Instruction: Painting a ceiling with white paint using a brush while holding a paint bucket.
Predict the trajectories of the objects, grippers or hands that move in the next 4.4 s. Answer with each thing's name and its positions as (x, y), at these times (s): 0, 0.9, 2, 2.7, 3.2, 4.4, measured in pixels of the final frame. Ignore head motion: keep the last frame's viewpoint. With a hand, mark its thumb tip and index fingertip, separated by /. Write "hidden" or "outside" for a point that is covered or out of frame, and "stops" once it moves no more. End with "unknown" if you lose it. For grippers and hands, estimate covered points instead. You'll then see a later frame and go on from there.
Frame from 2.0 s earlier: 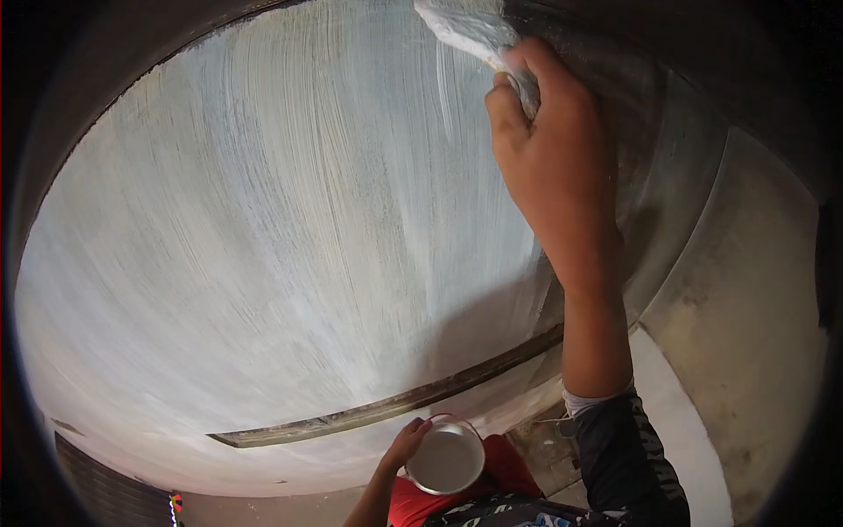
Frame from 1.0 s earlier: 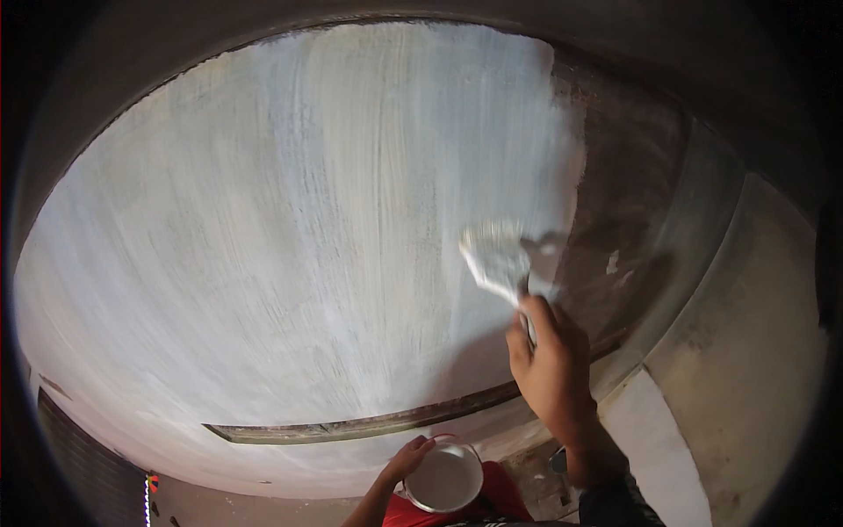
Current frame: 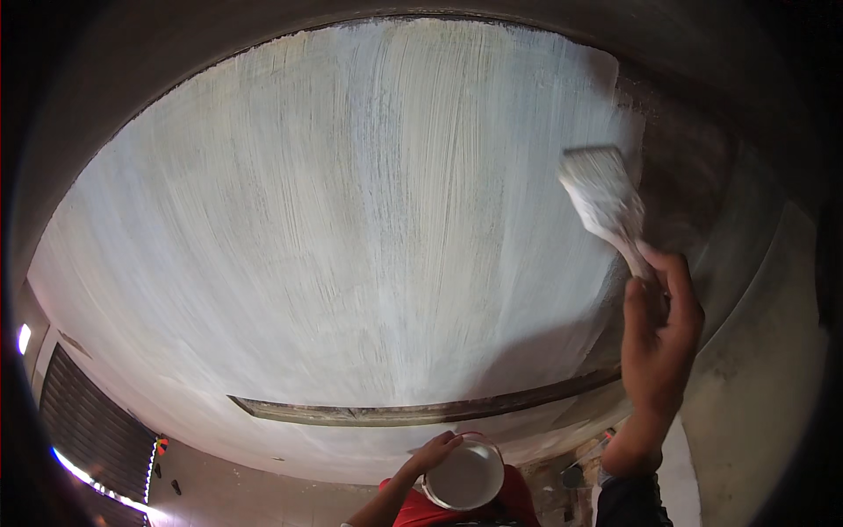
white paint-covered brush: (616, 219) (466, 82) (495, 103) (433, 280) (669, 165) (648, 120)
right hand: (642, 278)/(646, 257) (470, 131)/(480, 101) (503, 164)/(507, 132) (459, 342)/(460, 309) (676, 210)/(685, 187) (653, 154)/(658, 138)

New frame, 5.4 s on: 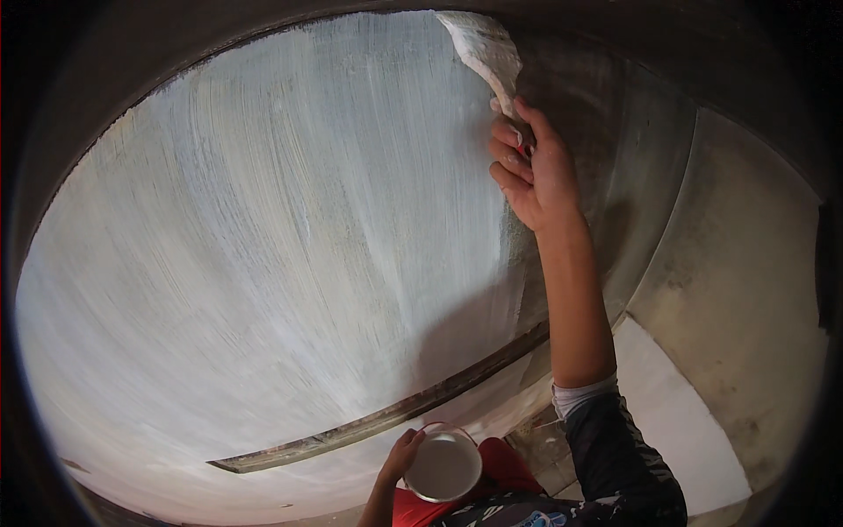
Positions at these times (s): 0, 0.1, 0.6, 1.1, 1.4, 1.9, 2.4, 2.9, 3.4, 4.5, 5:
white paint-covered brush: (497, 70) (495, 68) (513, 85) (505, 82) (494, 65) (497, 62) (497, 73) (497, 111) (549, 134) (489, 309) (553, 228)
right hand: (520, 99)/(501, 108) (516, 96)/(502, 110) (538, 121)/(528, 137) (532, 119)/(525, 136) (518, 92)/(502, 105) (525, 94)/(518, 111) (526, 106)/(523, 127) (524, 144)/(522, 163) (575, 177)/(578, 167) (505, 341)/(506, 325) (571, 263)/(573, 254)

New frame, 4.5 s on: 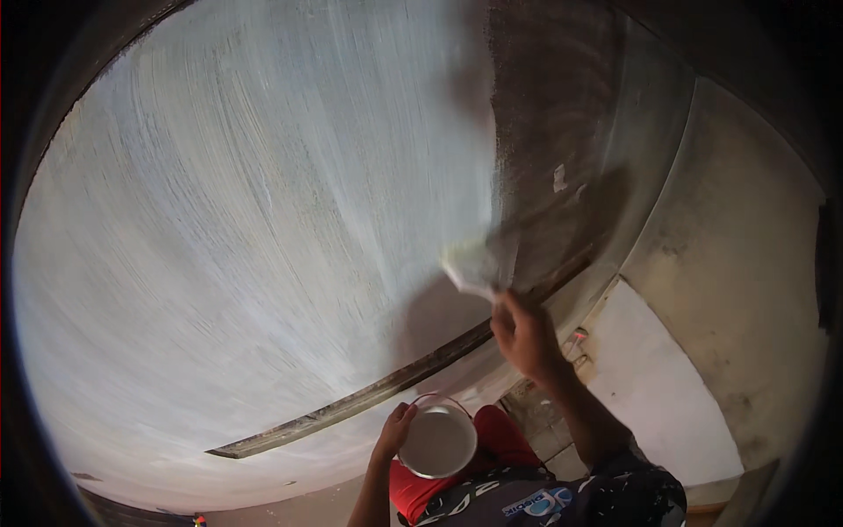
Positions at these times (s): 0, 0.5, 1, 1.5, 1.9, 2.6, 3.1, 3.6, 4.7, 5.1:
white paint-covered brush: (479, 277) (550, 187) (511, 289) (532, 193) (539, 114) (528, 214) (526, 198) (511, 293) (539, 245) (508, 321)
right hand: (499, 311)/(498, 293) (571, 227)/(573, 217) (529, 308)/(528, 295) (552, 192)/(547, 176) (568, 158)/(568, 148) (551, 224)/(551, 210) (538, 234)/(543, 230) (530, 301)/(531, 291) (546, 275)/(549, 270) (515, 334)/(521, 332)

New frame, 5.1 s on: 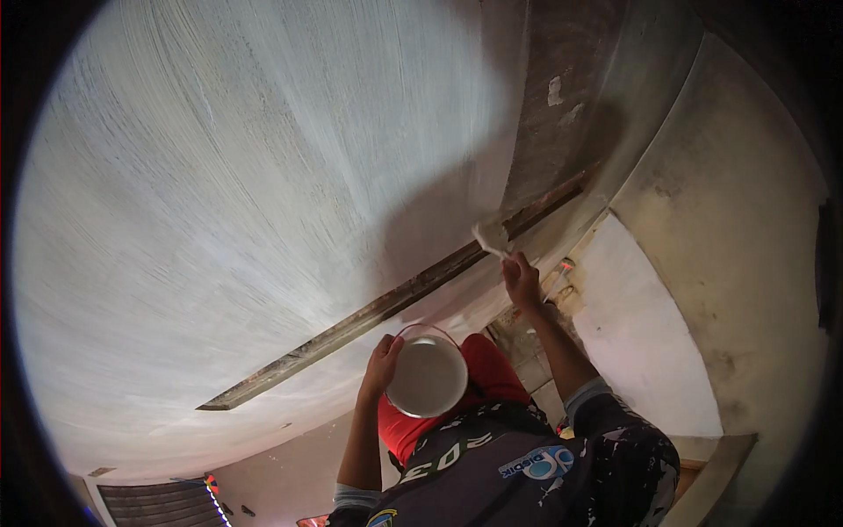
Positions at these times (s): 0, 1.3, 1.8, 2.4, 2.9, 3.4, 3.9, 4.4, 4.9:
white paint-covered brush: (497, 244) (497, 257) (511, 153) (485, 269) (526, 128) (480, 268) (452, 370) (430, 367) (432, 370)
right hand: (504, 257)/(510, 255) (508, 263)/(515, 258) (523, 200)/(528, 186) (492, 280)/(497, 266) (529, 191)/(536, 168) (494, 285)/(498, 279) (473, 370)/(465, 358) (440, 378)/(434, 377) (439, 379)/(427, 376)

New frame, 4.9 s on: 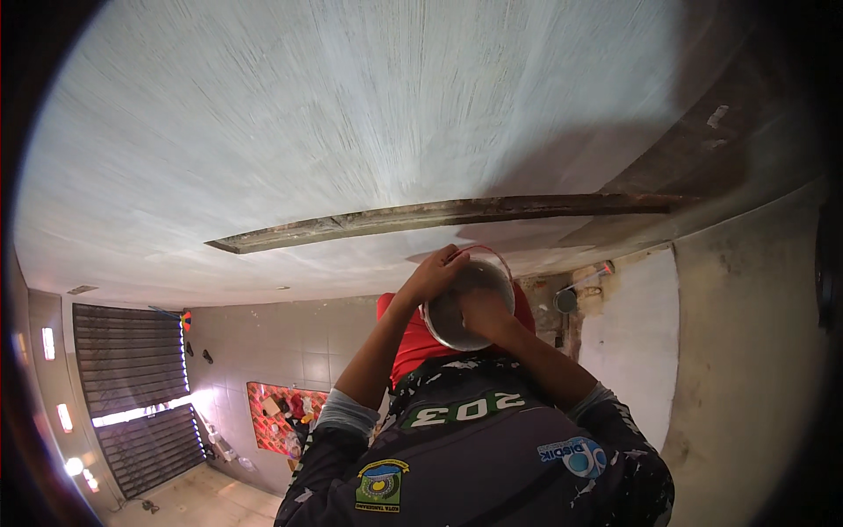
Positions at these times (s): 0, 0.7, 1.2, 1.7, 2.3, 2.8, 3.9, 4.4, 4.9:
white paint-covered brush: (468, 296) (470, 301) (499, 314) (538, 274) hidden hidden hidden hidden hidden
right hand: (469, 308)/(458, 299) (474, 311)/(473, 299) (529, 315)/(520, 322) (561, 297)/(545, 295) (795, 156)/(797, 136) unknown

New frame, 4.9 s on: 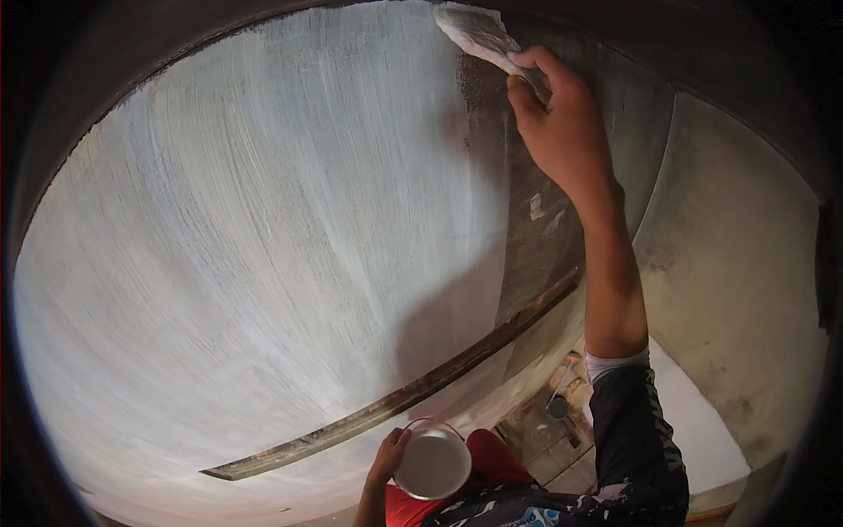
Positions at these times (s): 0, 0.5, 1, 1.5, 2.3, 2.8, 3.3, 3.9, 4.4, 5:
white paint-covered brush: (491, 45) (533, 67) (533, 165) (529, 55) (514, 57) (514, 208) (493, 88) (502, 49) (530, 49) (543, 135)
right hand: (517, 77)/(522, 62) (560, 96)/(558, 84) (566, 171)/(566, 154) (559, 89)/(557, 69) (540, 82)/(539, 69) (547, 195)/(547, 179) (531, 118)/(533, 106) (526, 83)/(528, 66) (550, 77)/(553, 64) (576, 152)/(579, 144)

